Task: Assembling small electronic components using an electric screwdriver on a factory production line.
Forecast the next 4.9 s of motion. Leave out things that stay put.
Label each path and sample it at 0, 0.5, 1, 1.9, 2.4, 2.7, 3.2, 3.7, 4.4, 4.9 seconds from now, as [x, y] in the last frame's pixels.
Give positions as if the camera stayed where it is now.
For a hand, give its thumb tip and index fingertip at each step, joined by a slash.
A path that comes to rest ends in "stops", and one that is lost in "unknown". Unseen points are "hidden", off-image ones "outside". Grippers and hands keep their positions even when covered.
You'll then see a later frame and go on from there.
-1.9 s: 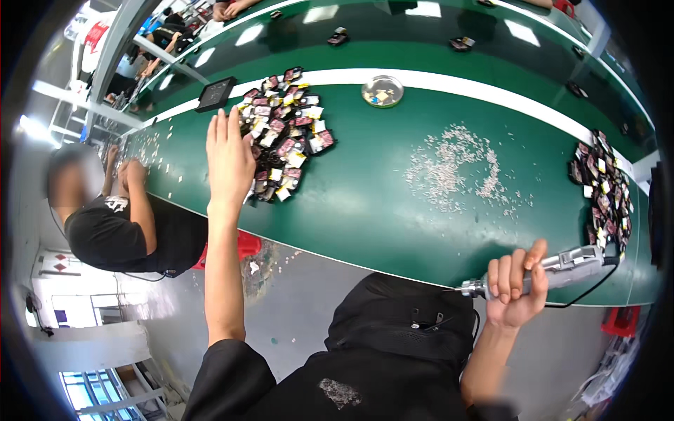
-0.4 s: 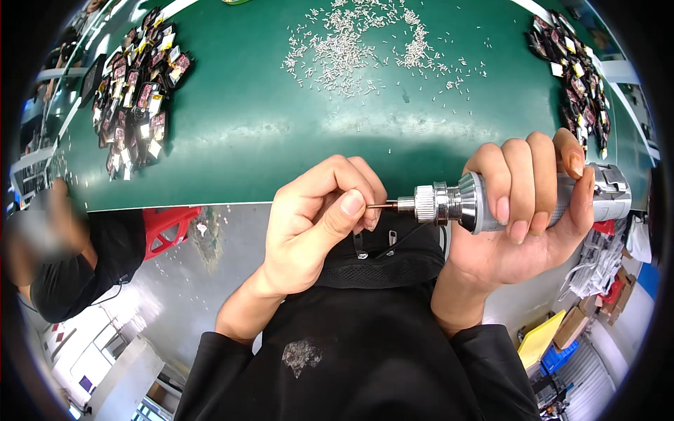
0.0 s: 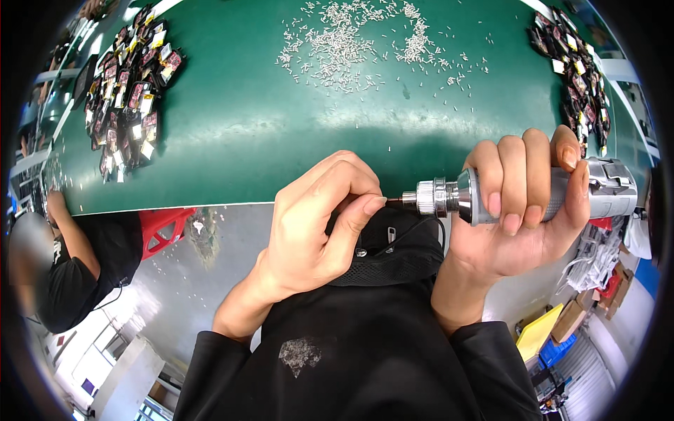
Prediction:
silver electric screwdriver: [527, 194] [498, 168] [486, 154] [457, 214] [432, 218] [507, 214] [472, 149] [452, 107] [516, 173] [520, 178]
small black module with red circuit board: hidden hidden outside [299, 154] [353, 173] [355, 181] [365, 186] [356, 178] hidden hidden
left hand: [375, 195]/[366, 203] [146, 17]/[147, 22] outside [290, 167]/[312, 133] [329, 197]/[339, 167] [321, 206]/[339, 170] [323, 210]/[340, 174] [325, 215]/[345, 166] [137, 80]/[130, 55] [269, 34]/[279, 21]
right hand: [591, 177]/[573, 168] [505, 139]/[490, 143] [468, 138]/[456, 146] [447, 199]/[440, 199] [393, 204]/[390, 198] [551, 206]/[507, 201] [562, 105]/[505, 113] [439, 82]/[434, 110] [525, 155]/[512, 158] [524, 166]/[511, 169]

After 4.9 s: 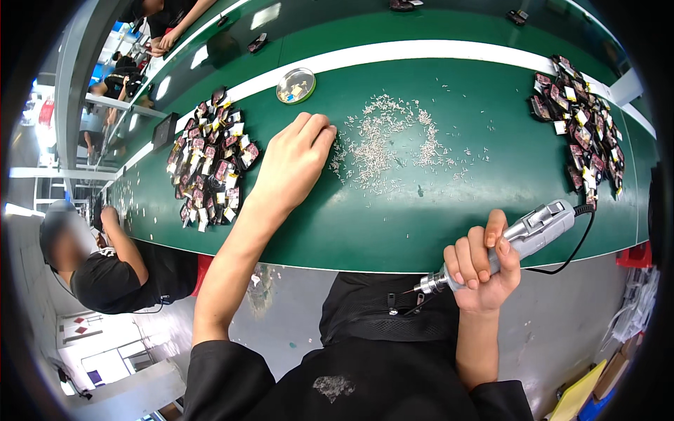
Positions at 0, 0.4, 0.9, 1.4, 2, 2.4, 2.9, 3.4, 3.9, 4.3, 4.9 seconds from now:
silver electric screwdriver: [502, 248] [503, 251] [501, 268] [491, 273] [499, 239] [480, 240] [484, 239] [451, 260] [426, 279] [457, 254] [424, 240]
small black module with red circuit board: [257, 43] [257, 43] [257, 43] [257, 43] [257, 43] [230, 56] [256, 71] [355, 240] [377, 247] [379, 257] [385, 258]
left hand: [325, 139]/[331, 130] [349, 201]/[350, 211] [388, 268]/[395, 272] [389, 273]/[394, 280] [285, 175]/[288, 176] [236, 60]/[220, 62] [254, 85]/[258, 66] [344, 250]/[356, 229] [364, 267]/[369, 245] [361, 278]/[372, 248] [365, 279]/[373, 253]
right hand: [506, 238]/[495, 242] [516, 234]/[504, 239] [558, 250]/[545, 245] [549, 257]/[533, 252] [536, 217]/[521, 222] [480, 229]/[471, 233] [482, 230]/[475, 235] [451, 248]/[445, 250] [396, 274]/[393, 270] [507, 232]/[471, 238] [451, 206]/[429, 225]

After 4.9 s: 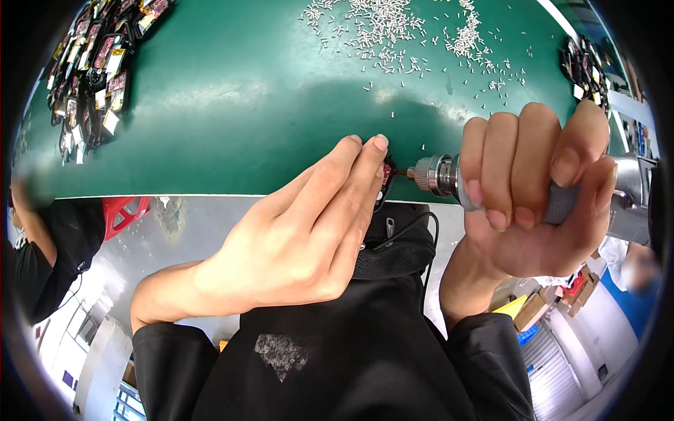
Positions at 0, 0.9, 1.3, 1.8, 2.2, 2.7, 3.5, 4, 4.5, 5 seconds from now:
silver electric screwdriver: [542, 187] [557, 202] [543, 195] [547, 198] [548, 204] [568, 244] [569, 233] [527, 190] stops
right hand: [616, 164]/[572, 171] [569, 188]/[552, 186] [550, 180]/[537, 180] [547, 187]/[540, 190] [564, 186]/[556, 188] [624, 245]/[618, 235] [617, 231]/[613, 221] [539, 167]/[524, 167] [522, 167]/[506, 168] [537, 165]/[528, 164]

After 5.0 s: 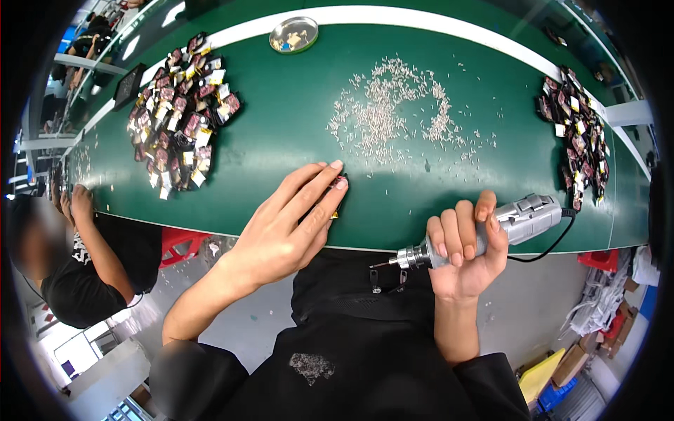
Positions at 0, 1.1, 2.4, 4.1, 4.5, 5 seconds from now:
silver electric screwdriver: [484, 235] [471, 261] [463, 216] [508, 247] [508, 250] [523, 275]
small black module with red circuit board: [337, 192] [378, 237] [380, 234] hidden hidden hidden
left hand: [314, 216]/[345, 183] [354, 254]/[366, 228] [358, 257]/[369, 228] [319, 131]/[325, 122] [314, 131]/[323, 120] [397, 259]/[401, 257]
right hand: [495, 216]/[486, 218] [521, 251]/[488, 250] [425, 231]/[433, 221] [510, 235]/[503, 237] [511, 238]/[504, 239] [576, 260]/[565, 256]

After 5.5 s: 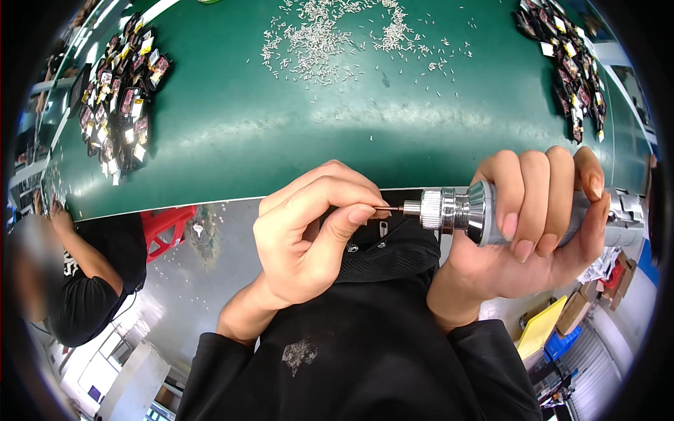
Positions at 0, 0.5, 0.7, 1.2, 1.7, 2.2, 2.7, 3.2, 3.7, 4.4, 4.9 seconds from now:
silver electric screwdriver: [535, 213] [529, 193] [530, 189] [527, 159] [499, 146] [502, 147] [447, 180] [405, 198] [465, 149] [409, 112] [427, 139]
small black module with red circuit board: hidden hidden hidden hidden outside outside [298, 149] [318, 158] [321, 168] [325, 164] [329, 162]
left hand: [374, 203]/[371, 202] [372, 187]/[376, 181] [388, 195]/[386, 171] [275, 124]/[267, 117] outside outside [291, 178]/[306, 140] [308, 189]/[311, 157] [306, 198]/[317, 158] [307, 194]/[316, 160] [316, 200]/[318, 161]
right hand: [610, 202]/[596, 191] [589, 180]/[573, 163] [589, 169]/[574, 158] [553, 137]/[538, 137] [506, 124]/[492, 129] [511, 130]/[498, 135] [457, 159]/[441, 168] [367, 186]/[355, 192] [578, 108]/[513, 102] [491, 39]/[429, 64] [527, 99]/[475, 85]

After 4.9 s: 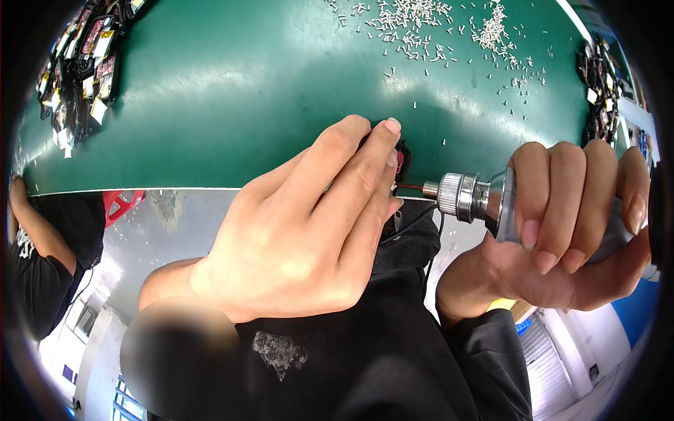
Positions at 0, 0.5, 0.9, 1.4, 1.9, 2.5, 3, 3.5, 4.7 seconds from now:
silver electric screwdriver: [558, 208] [552, 212] [553, 207] [558, 180] [547, 182] [619, 195] [574, 200] [568, 197] [586, 254]
small black module with red circuit board: [400, 164] [400, 168] [402, 169] [397, 167] [393, 172] [384, 201] hidden hidden hidden
left hand: [352, 199]/[378, 156] [348, 195]/[377, 154] [363, 207]/[381, 160] [355, 194]/[376, 150] stops
right hand: [645, 250]/[628, 213] [641, 256]/[628, 212] [641, 245]/[629, 207] [644, 210]/[626, 173] [643, 209]/[622, 184] [627, 214]/[597, 177] [585, 188]/[571, 185] [576, 184]/[566, 185] [631, 252]/[628, 249]

